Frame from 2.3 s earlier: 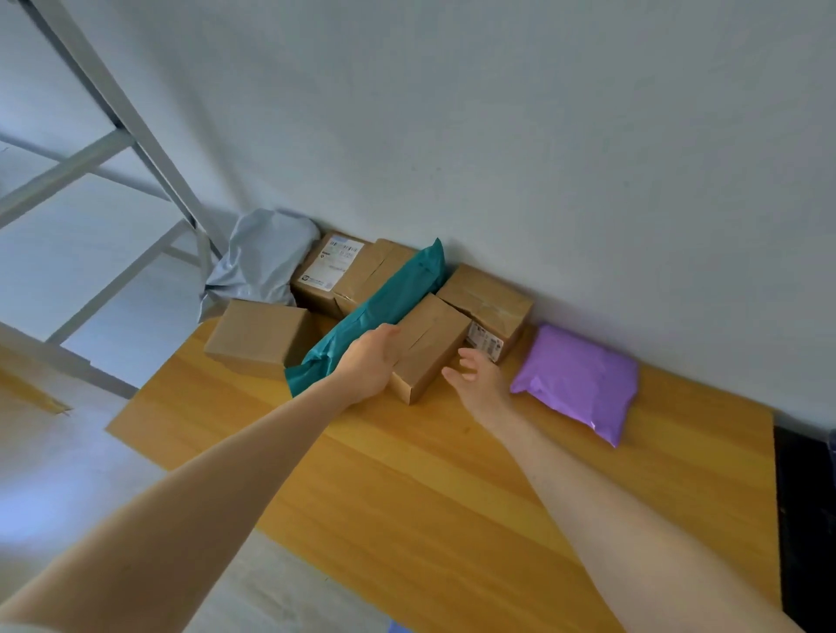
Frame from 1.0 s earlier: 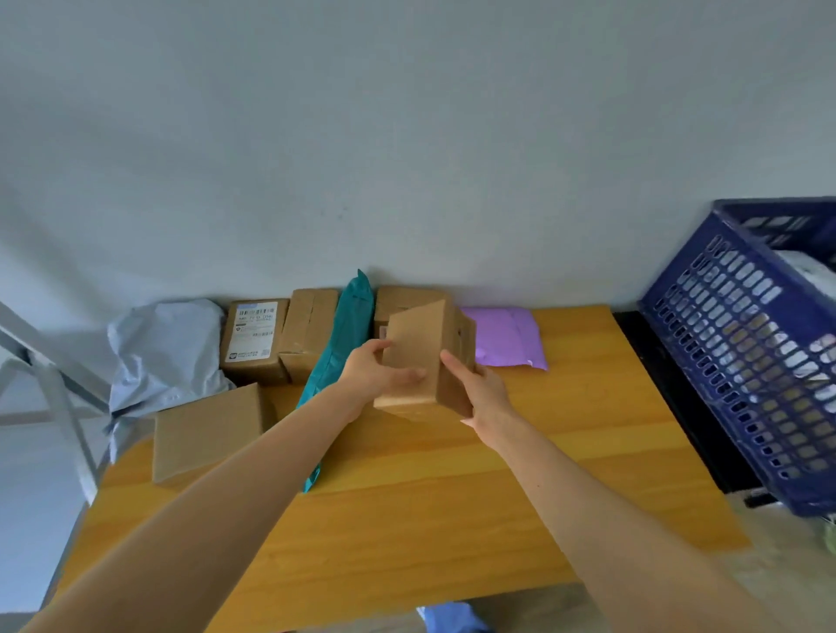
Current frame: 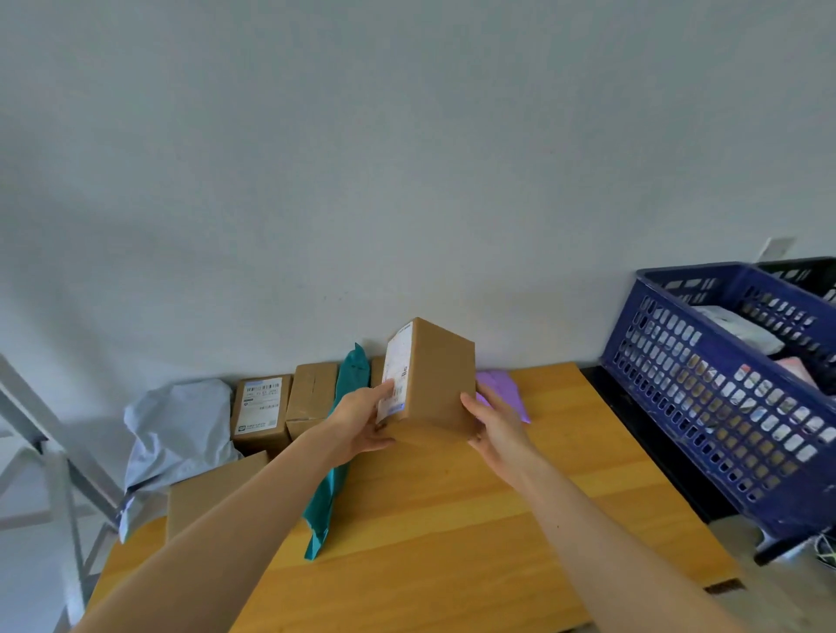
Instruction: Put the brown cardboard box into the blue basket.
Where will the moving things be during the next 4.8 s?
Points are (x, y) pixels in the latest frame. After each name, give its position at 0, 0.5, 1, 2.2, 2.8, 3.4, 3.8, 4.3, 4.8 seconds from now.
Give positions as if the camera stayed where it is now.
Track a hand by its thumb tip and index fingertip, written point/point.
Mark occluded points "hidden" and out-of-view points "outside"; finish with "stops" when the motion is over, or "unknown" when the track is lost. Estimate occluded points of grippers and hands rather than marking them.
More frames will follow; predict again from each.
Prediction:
brown cardboard box with blue-marked label: (428, 380) (443, 395) (431, 454) (462, 359) (621, 369) outside outside outside (833, 296)
left hand: (395, 385)/(392, 393) (426, 403)/(403, 368) (418, 468)/(451, 391) (444, 367)/(433, 337) (599, 374)/(588, 342) outside outside outside (823, 298)/(801, 279)
right hand: (458, 396)/(459, 377) (440, 409)/(466, 387) (431, 484)/(458, 395) (470, 386)/(486, 349) (630, 401)/(655, 360) outside outside outside outside

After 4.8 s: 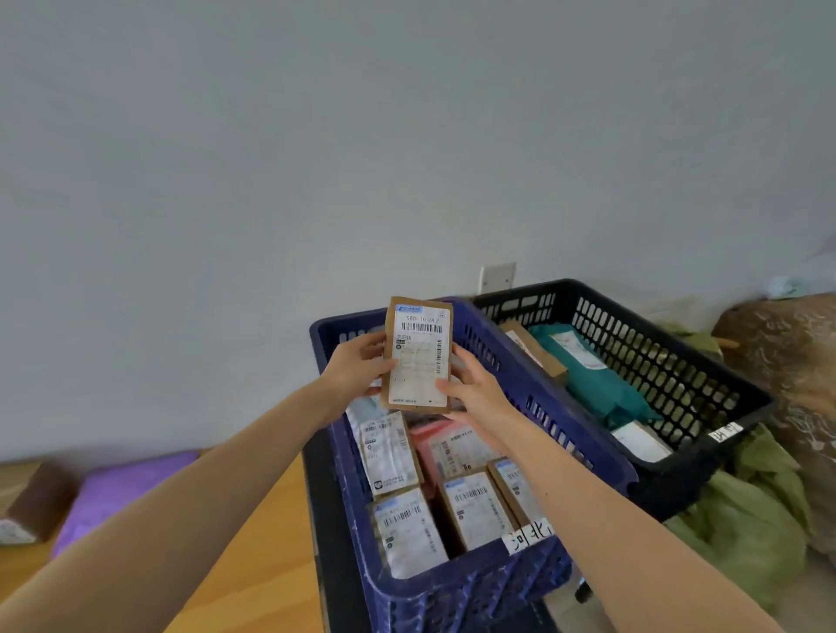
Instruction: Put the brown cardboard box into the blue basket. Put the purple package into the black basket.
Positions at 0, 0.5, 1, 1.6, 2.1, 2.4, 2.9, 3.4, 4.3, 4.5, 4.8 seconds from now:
brown cardboard box with blue-marked label: (419, 355) (380, 350) (373, 363) (363, 366) (359, 372) (360, 374) (357, 380) (365, 374) (351, 381) stops
left hand: (395, 362)/(391, 336) (360, 351)/(356, 338) (360, 363)/(355, 355) (357, 386)/(353, 356) (368, 383)/(354, 366) (371, 381)/(357, 367) (359, 392)/(356, 381) (346, 361)/(352, 334) (5, 543)/(55, 471) outside/(5, 531) outside/(2, 551)
right hand: (434, 381)/(440, 345) (396, 369)/(392, 341) (389, 380)/(383, 356) (375, 378)/(366, 348) (365, 385)/(361, 354) (367, 390)/(360, 356) (376, 395)/(362, 368) (368, 357)/(362, 338) (165, 460)/(171, 425) (130, 509)/(139, 471) (119, 537)/(131, 499)

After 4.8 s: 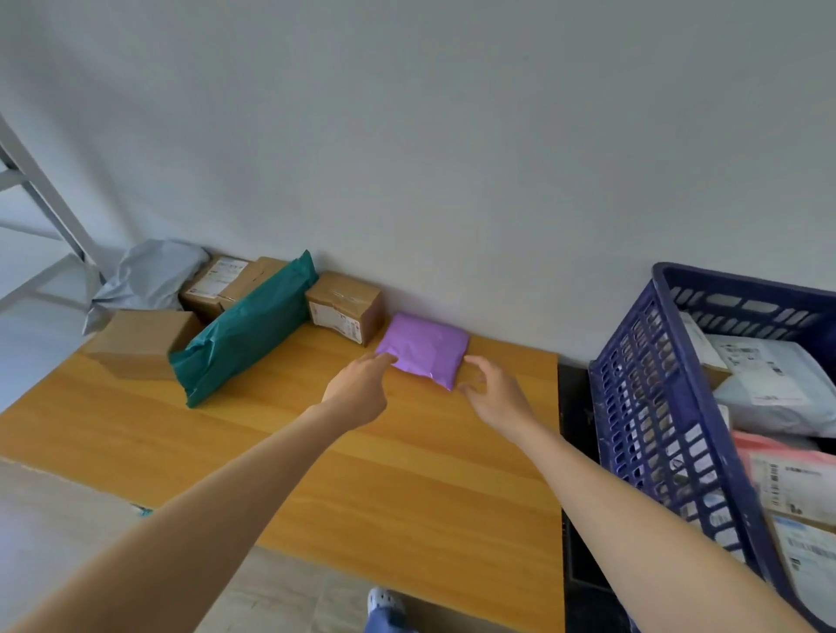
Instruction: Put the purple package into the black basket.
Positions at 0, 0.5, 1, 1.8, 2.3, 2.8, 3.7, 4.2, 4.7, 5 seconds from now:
purple package: (423, 348) (423, 348) (422, 342) (426, 337) (420, 308) (397, 289) (365, 317) (413, 344) (594, 469) outside
left hand: (368, 384)/(393, 349) (366, 363)/(388, 338) (386, 364)/(405, 333) (401, 341)/(411, 321) (391, 307)/(388, 259) (367, 323)/(356, 288) (332, 335)/(330, 290) (367, 357)/(373, 306) (514, 456)/(538, 405) (716, 610)/(727, 517)
right hand: (459, 382)/(466, 356) (431, 382)/(442, 358) (432, 383)/(432, 353) (457, 335)/(453, 335) (464, 306)/(461, 311) (441, 327)/(435, 323) (375, 369)/(411, 325) (414, 407)/(472, 367) (615, 568)/(695, 531) outside

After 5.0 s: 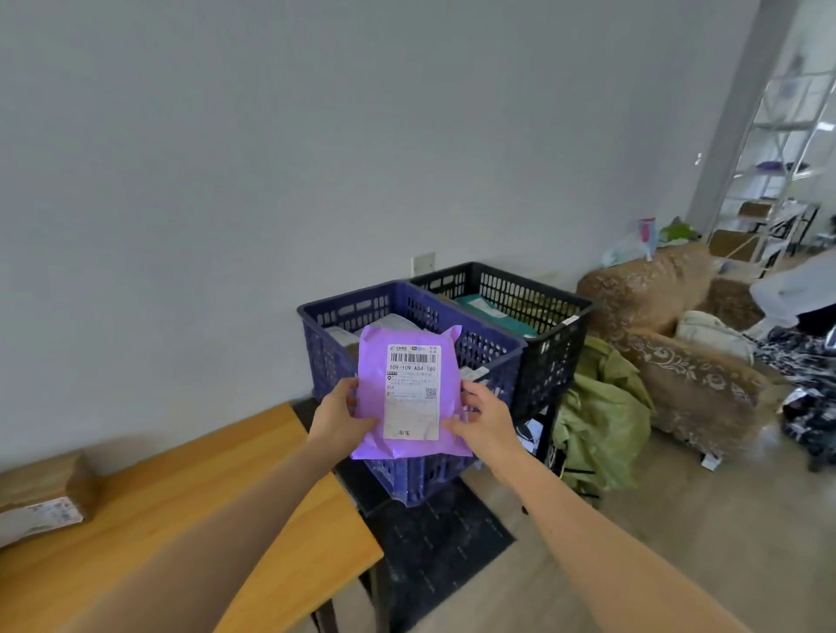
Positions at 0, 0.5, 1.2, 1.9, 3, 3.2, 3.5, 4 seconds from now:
purple package: (410, 392) (529, 389) (573, 305) (546, 269) (490, 291) stops
left hand: (376, 417)/(362, 381) (498, 411)/(484, 379) (546, 319)/(543, 301) (529, 283)/(521, 264) (481, 300)/(469, 293) stops
right hand: (444, 421)/(456, 384) (571, 414)/(569, 379) (597, 316)/(599, 297) (565, 280)/(564, 267) (503, 287)/(496, 285) (500, 293)/(487, 285) (497, 297)/(485, 290) (496, 290)/(484, 283)

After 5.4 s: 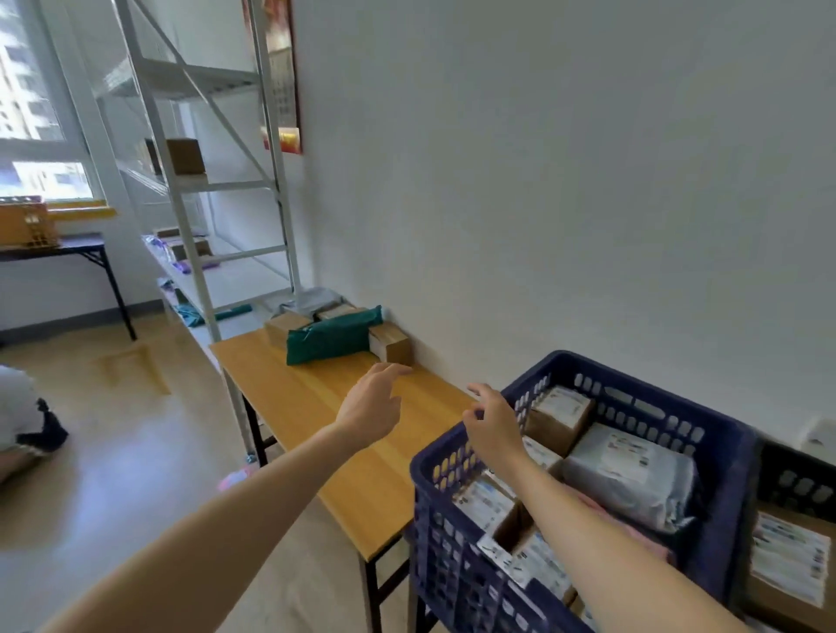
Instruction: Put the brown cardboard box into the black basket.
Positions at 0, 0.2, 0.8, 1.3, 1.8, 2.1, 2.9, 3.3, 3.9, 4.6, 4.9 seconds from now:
brown cardboard box with red-marked label: (391, 345) (391, 345) (391, 345) (391, 345) (391, 345) (387, 348) (392, 353) (401, 344) (397, 323) (403, 321) (402, 340)
left hand: (396, 393)/(409, 363) (334, 371)/(348, 343) (297, 355)/(307, 333) (328, 332)/(340, 318) (356, 329)/(369, 320) (372, 336)/(390, 327) (381, 339)/(400, 328) (386, 322)/(394, 312) (374, 300)/(385, 297) (374, 299)/(390, 292) (367, 315)/(386, 307)
right hand: (470, 408)/(466, 381) (406, 380)/(407, 358) (361, 365)/(368, 351) (373, 351)/(387, 342) (375, 352)/(399, 347) (375, 351)/(406, 345) (388, 349)/(409, 345) (390, 338)/(418, 342) (379, 317)/(401, 306) (377, 318)/(405, 303) (369, 340)/(402, 323)

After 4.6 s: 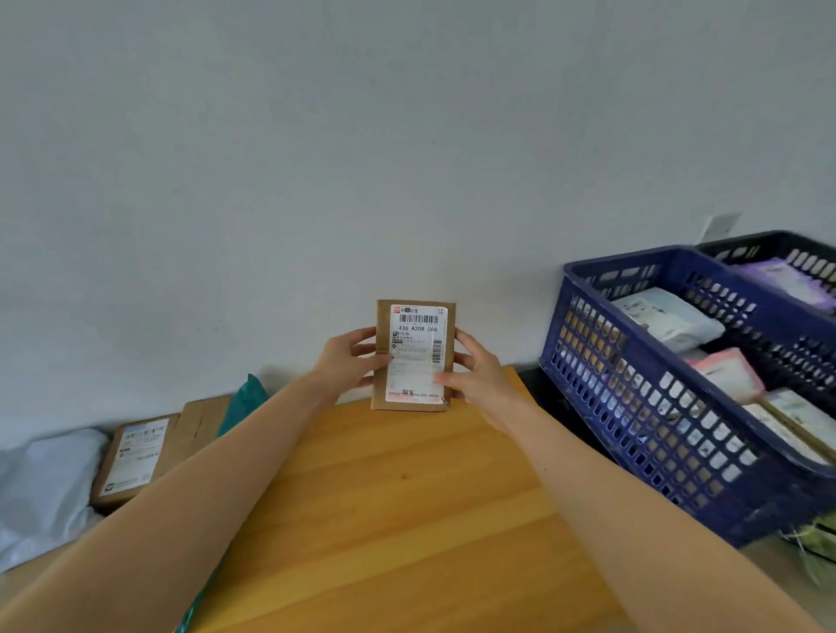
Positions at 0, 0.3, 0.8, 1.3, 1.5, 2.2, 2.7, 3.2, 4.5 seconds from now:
brown cardboard box with red-marked label: (414, 355) (509, 378) (753, 436) outside outside outside outside outside outside
left hand: (390, 359)/(384, 330) (491, 387)/(479, 350) (758, 444)/(737, 405) outside outside outside outside outside outside
right hand: (434, 380)/(444, 327) (543, 414)/(550, 351) outside outside outside outside outside outside outside

